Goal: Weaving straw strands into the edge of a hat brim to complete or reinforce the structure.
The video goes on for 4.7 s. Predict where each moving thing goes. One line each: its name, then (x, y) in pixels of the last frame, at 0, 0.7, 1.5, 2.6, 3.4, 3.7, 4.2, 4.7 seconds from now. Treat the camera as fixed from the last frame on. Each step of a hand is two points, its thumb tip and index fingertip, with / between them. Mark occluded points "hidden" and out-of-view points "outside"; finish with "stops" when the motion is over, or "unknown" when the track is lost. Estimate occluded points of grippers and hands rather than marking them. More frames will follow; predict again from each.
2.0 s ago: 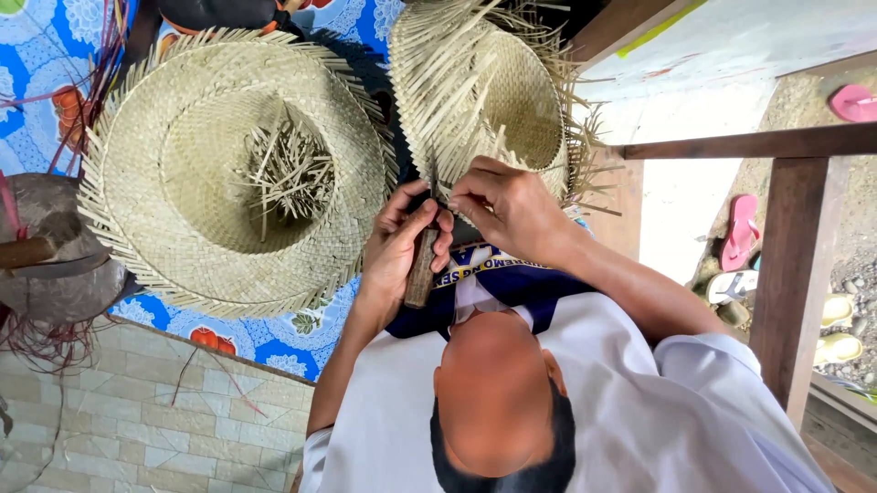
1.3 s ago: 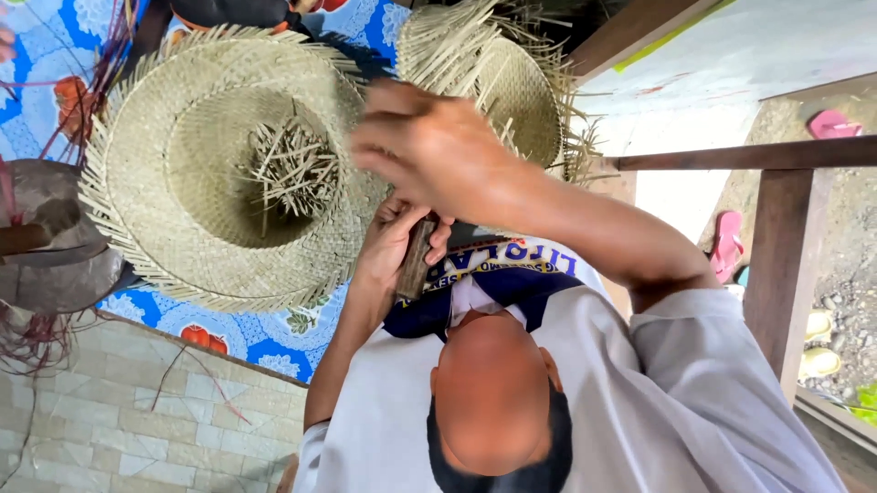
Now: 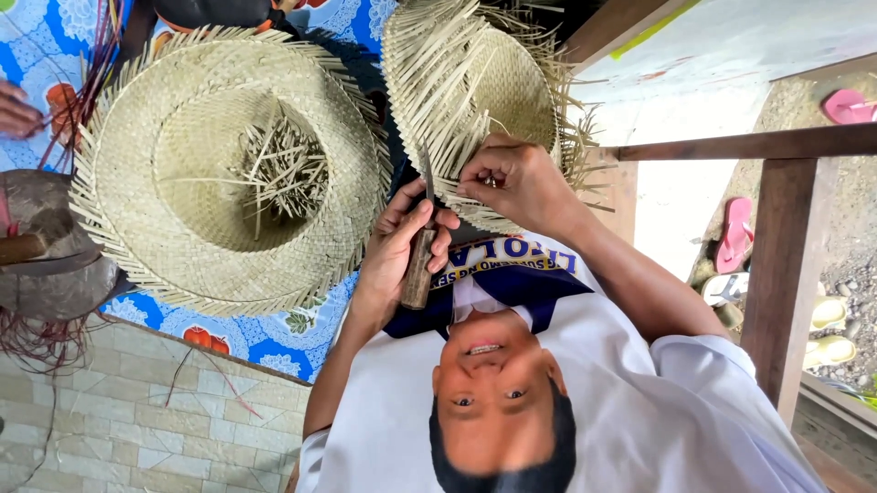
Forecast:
left hand: (428, 205)/(434, 186) (429, 214)/(435, 231) (433, 207)/(445, 182) (430, 206)/(432, 184) (420, 202)/(422, 179) (427, 188)/(434, 166) (420, 193)/(429, 165) (433, 204)/(443, 169)
right hand: (462, 189)/(464, 186) (272, 178)/(264, 179) (465, 187)/(465, 186) (447, 206)/(443, 211) (445, 200)/(440, 197) (485, 184)/(479, 178) (460, 219)/(446, 221) (463, 187)/(465, 180)

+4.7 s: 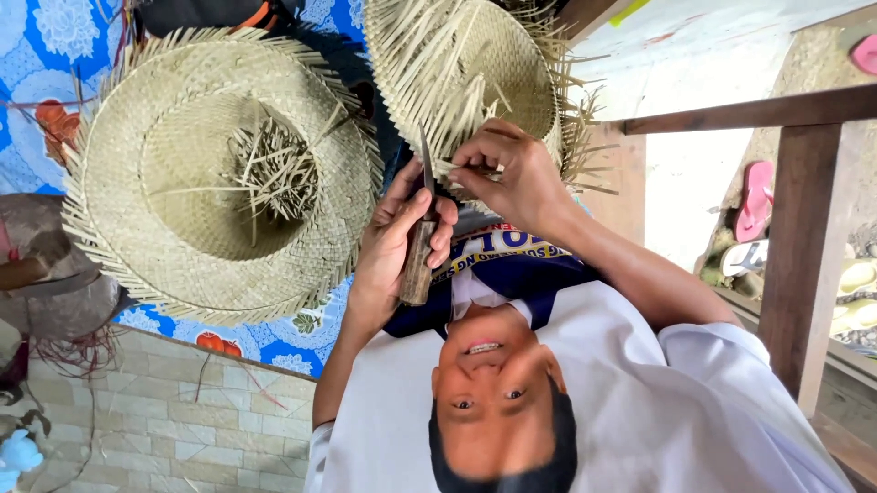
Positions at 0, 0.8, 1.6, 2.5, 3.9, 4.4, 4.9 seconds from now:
wooden-handled knife: (421, 236) (420, 236) (422, 251) (407, 266) (430, 228) (424, 222) (422, 223)
straw hat with long loose brim strands: (466, 85) (466, 88) (455, 100) (461, 84) (481, 79) stops
left hand: (425, 195)/(434, 156) (422, 194)/(431, 170) (423, 207)/(425, 183) (404, 194)/(413, 181) (432, 185)/(439, 150) (430, 180)/(434, 159) (426, 180)/(436, 166)
right hand: (456, 174)/(457, 167) (453, 178)/(452, 172) (441, 192)/(433, 194) (209, 223)/(209, 225) (467, 160)/(465, 155) (463, 167)/(462, 162) (463, 168)/(463, 165)

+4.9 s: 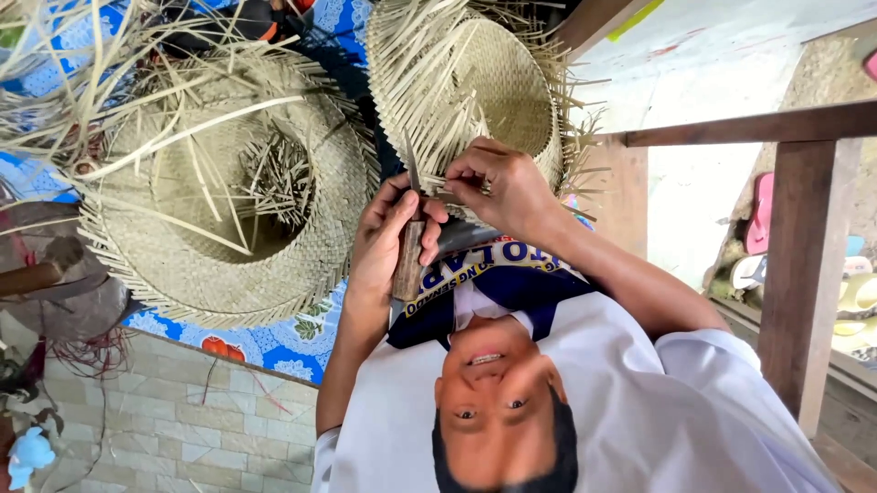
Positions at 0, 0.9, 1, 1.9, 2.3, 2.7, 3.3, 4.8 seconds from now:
straw hat with long loose brim strands: (466, 96) (463, 101) (451, 100) (452, 115) (454, 103) (452, 102) (452, 104) (459, 106)
left hand: (414, 194)/(424, 180) (417, 196)/(417, 192) (409, 199)/(410, 194) (408, 196)/(418, 182) (408, 203)/(418, 183) (411, 201)/(422, 178) (412, 204)/(415, 188) (418, 199)/(428, 179)
right hand: (450, 183)/(449, 180) (439, 202)/(439, 202) (418, 220)/(416, 229) (467, 182)/(456, 182) (446, 181)/(445, 179) (452, 199)/(452, 196) (455, 195)/(452, 192) (479, 178)/(481, 177)

